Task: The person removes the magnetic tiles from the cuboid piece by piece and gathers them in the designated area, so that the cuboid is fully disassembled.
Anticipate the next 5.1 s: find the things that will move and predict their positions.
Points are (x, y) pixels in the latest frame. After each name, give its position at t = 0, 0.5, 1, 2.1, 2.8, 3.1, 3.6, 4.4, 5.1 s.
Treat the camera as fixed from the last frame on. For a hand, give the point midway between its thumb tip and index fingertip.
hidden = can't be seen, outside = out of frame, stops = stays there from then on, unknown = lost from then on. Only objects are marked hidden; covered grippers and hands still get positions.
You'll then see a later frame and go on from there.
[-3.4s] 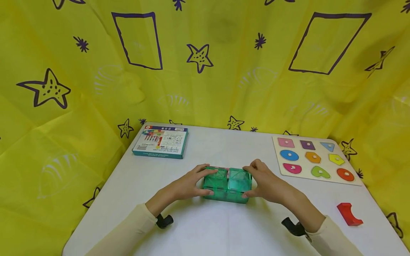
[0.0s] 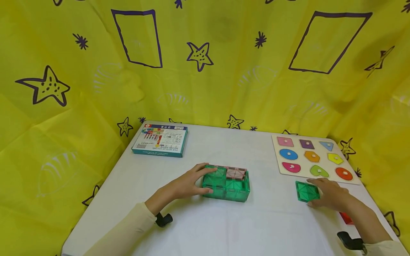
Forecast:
green square magnetic tile: (247, 183) (247, 183) (247, 183) (251, 186) (255, 187) (265, 185) (277, 183) (278, 186) (277, 186)

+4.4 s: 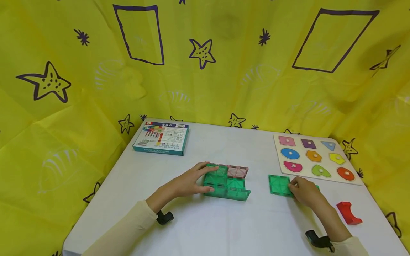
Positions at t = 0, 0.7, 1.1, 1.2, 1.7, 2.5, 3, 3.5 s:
right hand: (295, 187) (293, 187) (292, 186) (290, 184) (256, 182) (241, 195) (242, 195) (249, 194)

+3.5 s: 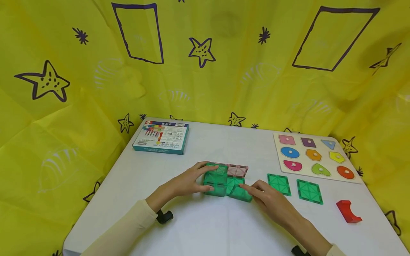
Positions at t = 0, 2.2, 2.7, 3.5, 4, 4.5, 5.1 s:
green square magnetic tile: (241, 193) hidden hidden (317, 219) stops

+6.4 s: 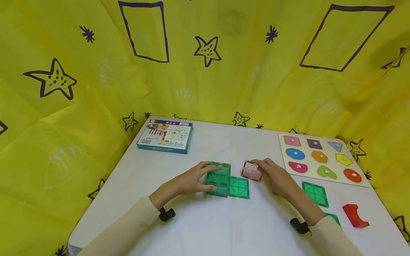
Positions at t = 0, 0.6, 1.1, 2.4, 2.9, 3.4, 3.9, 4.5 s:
pink square magnetic tile: (252, 171) (268, 159) (272, 160) hidden (272, 162) stops
right hand: (258, 167) (274, 154) (276, 154) (260, 159) (240, 187) (242, 187) (242, 189) (247, 194)

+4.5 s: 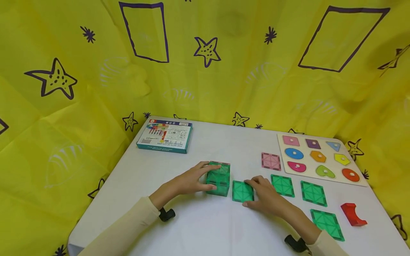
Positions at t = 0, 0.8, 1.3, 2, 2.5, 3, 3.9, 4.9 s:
green square magnetic tile: (243, 191) (270, 210) (290, 213) stops
green square magnetic tile: (219, 173) (219, 173) (219, 173) (219, 173) (219, 173) (219, 173) (218, 173) (233, 165)
right hand: (246, 193) (272, 212) (293, 218) (283, 204) (246, 184) (230, 174) (230, 173) (243, 159)

